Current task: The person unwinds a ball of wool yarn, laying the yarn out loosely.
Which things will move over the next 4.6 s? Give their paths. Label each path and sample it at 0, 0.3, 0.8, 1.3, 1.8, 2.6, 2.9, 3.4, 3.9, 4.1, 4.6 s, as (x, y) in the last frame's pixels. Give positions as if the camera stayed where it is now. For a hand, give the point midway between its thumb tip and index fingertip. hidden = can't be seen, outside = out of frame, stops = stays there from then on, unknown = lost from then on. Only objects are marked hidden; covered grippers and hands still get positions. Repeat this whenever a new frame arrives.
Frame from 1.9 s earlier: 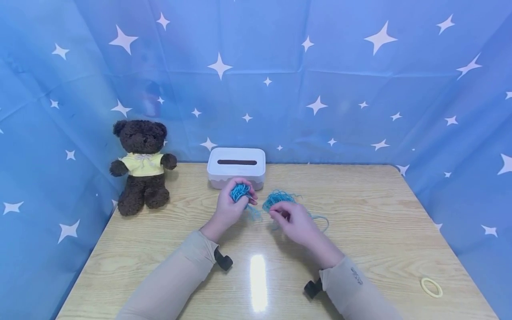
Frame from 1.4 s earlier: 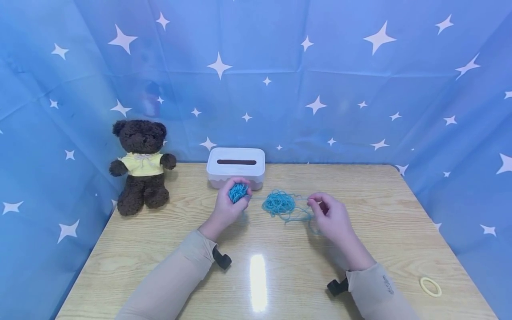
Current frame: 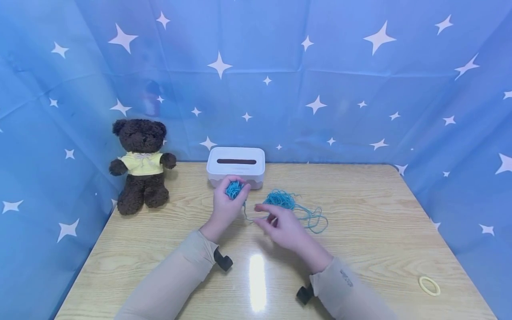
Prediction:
right hand: (262, 213) (251, 217) (293, 205) (322, 206) (325, 209) (257, 208) (266, 206) (306, 199) (327, 204) (330, 207) (295, 203)

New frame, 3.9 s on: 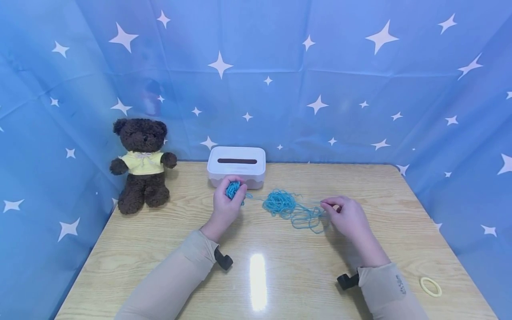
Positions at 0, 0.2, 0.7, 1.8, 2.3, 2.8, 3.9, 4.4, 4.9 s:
turquoise yarn ball: (233, 189) (231, 189) (233, 190) (235, 191) (235, 190) (235, 191) (241, 193) (242, 196) (245, 197)
left hand: (251, 184) (249, 183) (251, 184) (253, 186) (253, 185) (254, 186) (258, 191) (257, 193) (265, 197)
right hand: (328, 204) (331, 207) (296, 203) (299, 201) (322, 204) (334, 202) (274, 209) (278, 206) (301, 190)

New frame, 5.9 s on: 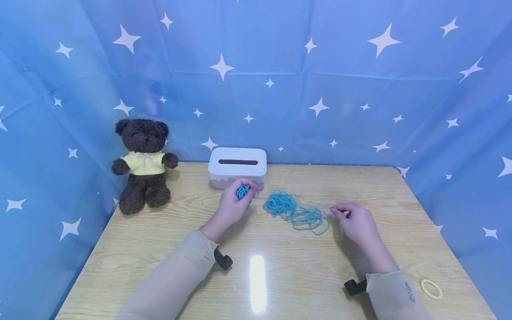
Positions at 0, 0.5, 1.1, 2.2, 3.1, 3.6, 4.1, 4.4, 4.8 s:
right hand: (338, 210) (301, 205) (269, 211) (326, 203) (299, 203) (265, 202) (277, 204) (303, 202) (326, 201)

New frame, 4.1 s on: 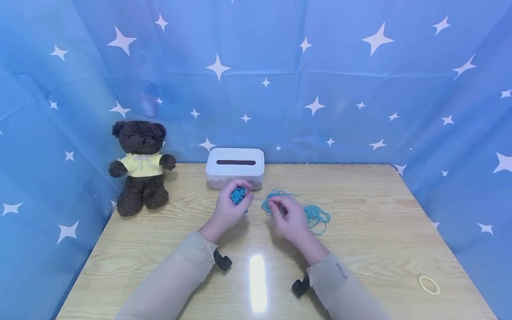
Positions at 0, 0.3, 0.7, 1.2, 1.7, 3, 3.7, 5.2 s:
right hand: (275, 204) (300, 201) (324, 200) (332, 211) (272, 203) (312, 203) (333, 202) (282, 206)

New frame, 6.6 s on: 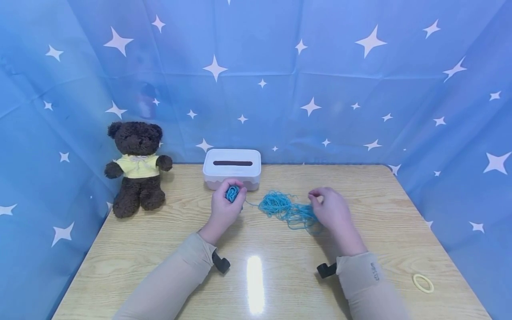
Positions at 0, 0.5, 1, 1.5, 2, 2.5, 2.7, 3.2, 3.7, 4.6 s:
right hand: (314, 196) (258, 206) (273, 201) (311, 196) (331, 205) (311, 202) (280, 205) (270, 210) (305, 203) (321, 204)

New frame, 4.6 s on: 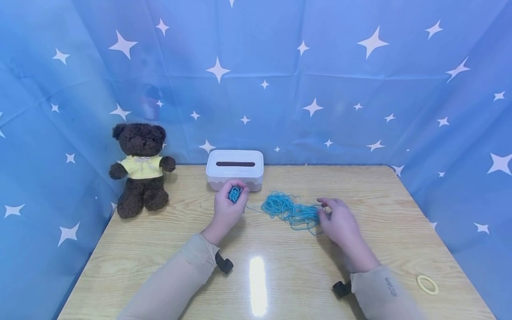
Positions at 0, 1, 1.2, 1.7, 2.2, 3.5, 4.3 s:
loose turquoise yarn: (291, 211) (294, 208) (281, 208) (292, 211) stops
right hand: (323, 205) (274, 208) (293, 202) (322, 201) (328, 210) (274, 204) (332, 203)

